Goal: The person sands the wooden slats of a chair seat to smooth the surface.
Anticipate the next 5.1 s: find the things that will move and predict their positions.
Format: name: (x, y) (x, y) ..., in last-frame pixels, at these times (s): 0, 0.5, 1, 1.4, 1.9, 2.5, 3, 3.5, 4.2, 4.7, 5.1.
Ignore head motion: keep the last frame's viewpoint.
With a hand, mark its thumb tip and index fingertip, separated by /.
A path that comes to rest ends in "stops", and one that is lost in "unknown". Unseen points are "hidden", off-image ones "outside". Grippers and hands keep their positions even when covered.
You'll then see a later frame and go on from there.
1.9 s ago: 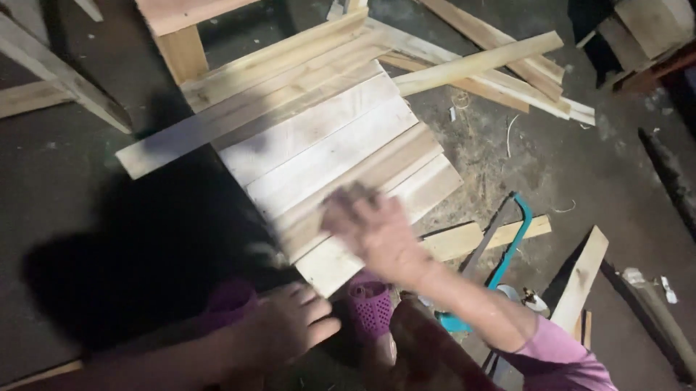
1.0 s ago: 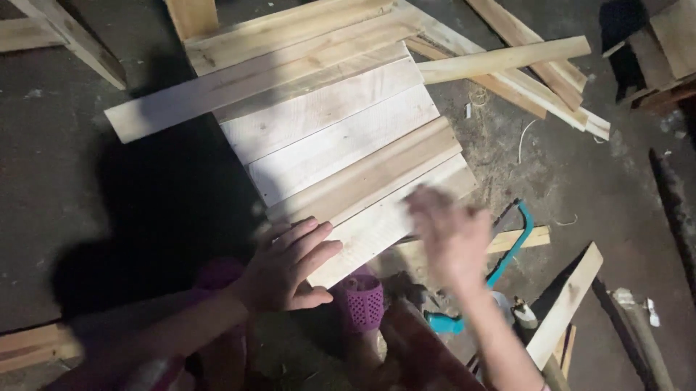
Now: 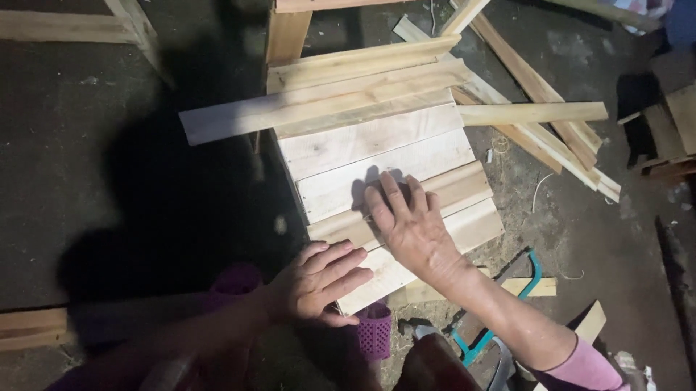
reddish-brown sandpaper piece: (381, 195) (376, 207) (362, 200) (450, 146) (451, 116) (421, 137) (434, 169) (430, 159) (431, 157) (367, 186) (364, 192)
left hand: (360, 323)/(367, 270) (362, 317)/(368, 268) (359, 315)/(368, 267) (358, 310)/(366, 264) (357, 312)/(366, 265) (359, 311)/(369, 263) (357, 301)/(362, 260) (353, 291)/(364, 268) (353, 325)/(367, 300) (371, 302)/(380, 261) (362, 280)/(373, 258)
right hand: (372, 219)/(373, 186) (390, 230)/(372, 192) (380, 190)/(362, 180) (454, 161)/(461, 140) (449, 139)/(452, 114) (427, 169)/(416, 134) (447, 197)/(432, 170) (441, 188)/(429, 156) (446, 172)/(430, 151) (373, 204)/(356, 186) (375, 208)/(359, 188)

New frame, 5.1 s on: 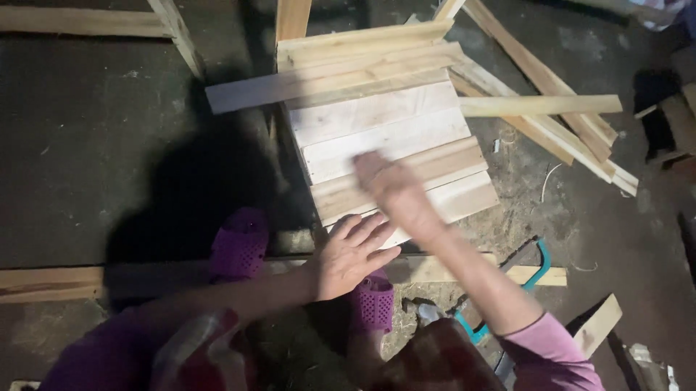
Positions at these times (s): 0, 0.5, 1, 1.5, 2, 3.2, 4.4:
reddish-brown sandpaper piece: (368, 164) (379, 131) (374, 108) (445, 112) (457, 149) (455, 166) (419, 212)
left hand: (366, 248)/(376, 229) (381, 258)/(387, 250) (380, 261)/(384, 254) (374, 263)/(381, 256) (372, 258)/(375, 253) stops
right hand: (377, 179)/(363, 161) (387, 149)/(381, 139) (367, 129)/(358, 110) (434, 133)/(430, 117) (446, 167)/(442, 147) (447, 190)/(443, 165) (433, 233)/(424, 201)

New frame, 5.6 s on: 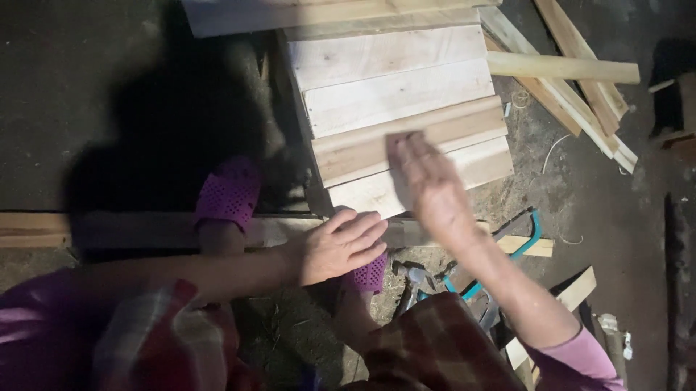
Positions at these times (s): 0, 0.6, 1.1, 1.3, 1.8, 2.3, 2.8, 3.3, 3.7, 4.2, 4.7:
reddish-brown sandpaper piece: (403, 146) (364, 129) (377, 138) (373, 153) (363, 184) (371, 242) (406, 219) (393, 222) (388, 221) (382, 225) (515, 170)
left hand: (371, 248)/(382, 243) (360, 240)/(368, 233) (362, 243)/(364, 236) (360, 243)/(360, 238) (354, 244)/(362, 238) (361, 258)/(361, 260) (374, 251)/(371, 217) (369, 217)/(374, 191) (353, 196)/(369, 182) (367, 220)/(370, 187) (320, 180)/(311, 153)
right hand: (410, 163)/(400, 136) (376, 156)/(354, 134) (371, 174)/(367, 140) (373, 193)/(364, 158) (369, 219)/(357, 189) (396, 251)/(389, 251) (418, 211)/(411, 212) (411, 222)/(400, 222) (419, 218)/(398, 214) (401, 226)/(389, 229) (531, 179)/(525, 181)

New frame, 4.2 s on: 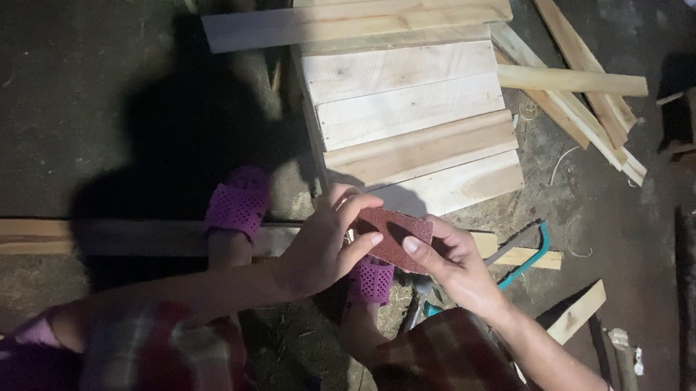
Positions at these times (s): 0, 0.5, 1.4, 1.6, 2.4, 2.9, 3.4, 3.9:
reddish-brown sandpaper piece: (394, 239) (529, 185) (420, 211) (478, 187) (472, 159) (432, 151) (429, 151) (470, 133)
left hand: (379, 234)/(381, 200) (332, 193)/(323, 167) (351, 185)/(307, 134) (352, 183)/(306, 132) (350, 186)/(308, 134) (356, 186)/(306, 136) (361, 193)/(312, 142) (354, 194)/(307, 145)
right hand: (413, 241)/(401, 243) (545, 195)/(539, 196) (440, 234)/(440, 201) (481, 212)/(478, 186) (472, 185)/(461, 174) (447, 182)/(441, 158) (442, 150)/(446, 140) (451, 150)/(456, 139)

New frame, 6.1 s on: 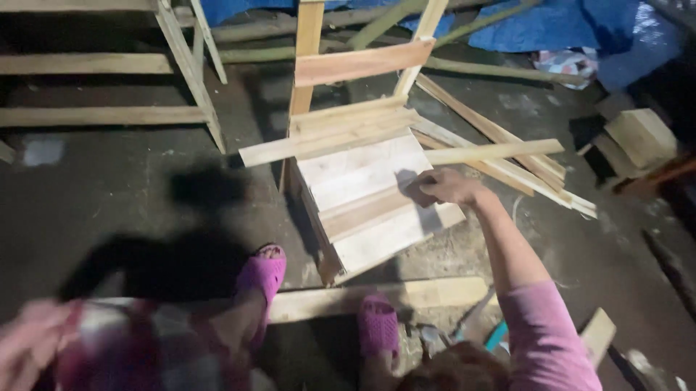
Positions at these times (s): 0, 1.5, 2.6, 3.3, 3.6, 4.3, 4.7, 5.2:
reddish-brown sandpaper piece: (422, 185) (377, 144) (353, 146) (296, 163) (324, 153) (307, 170) (409, 137) (437, 145)
left hand: (37, 307)/(78, 299) (355, 222)/(348, 181) (350, 240)/(341, 195) (340, 232)/(341, 210) (337, 231)/(344, 205) (338, 234)/(341, 209) (338, 231)/(342, 203) (335, 231)/(341, 202)
right hand: (414, 191)/(413, 182) (374, 154)/(367, 144) (354, 166)/(339, 143) (300, 169)/(293, 164) (316, 164)/(313, 155) (312, 181)/(306, 173) (410, 153)/(404, 141) (438, 154)/(435, 150)

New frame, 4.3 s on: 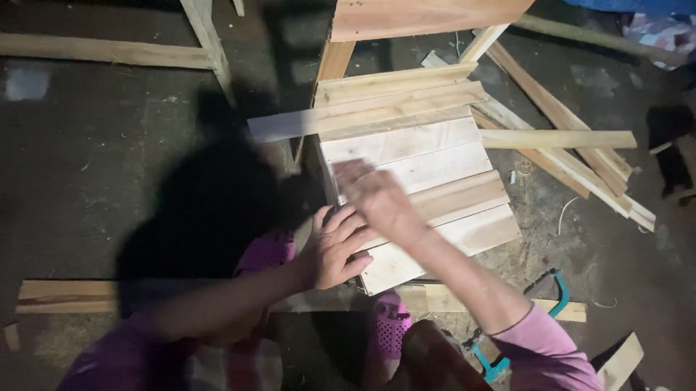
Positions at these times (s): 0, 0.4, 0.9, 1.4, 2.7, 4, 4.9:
reddish-brown sandpaper piece: (348, 172) (474, 138) (505, 152) (455, 161) (455, 152) (446, 149) (447, 158)
right hand: (352, 186)/(346, 176) (471, 158)/(465, 140) (504, 163)/(500, 156) (453, 187)/(454, 159) (457, 174)/(458, 153) (446, 168)/(446, 155) (445, 177)/(444, 164)

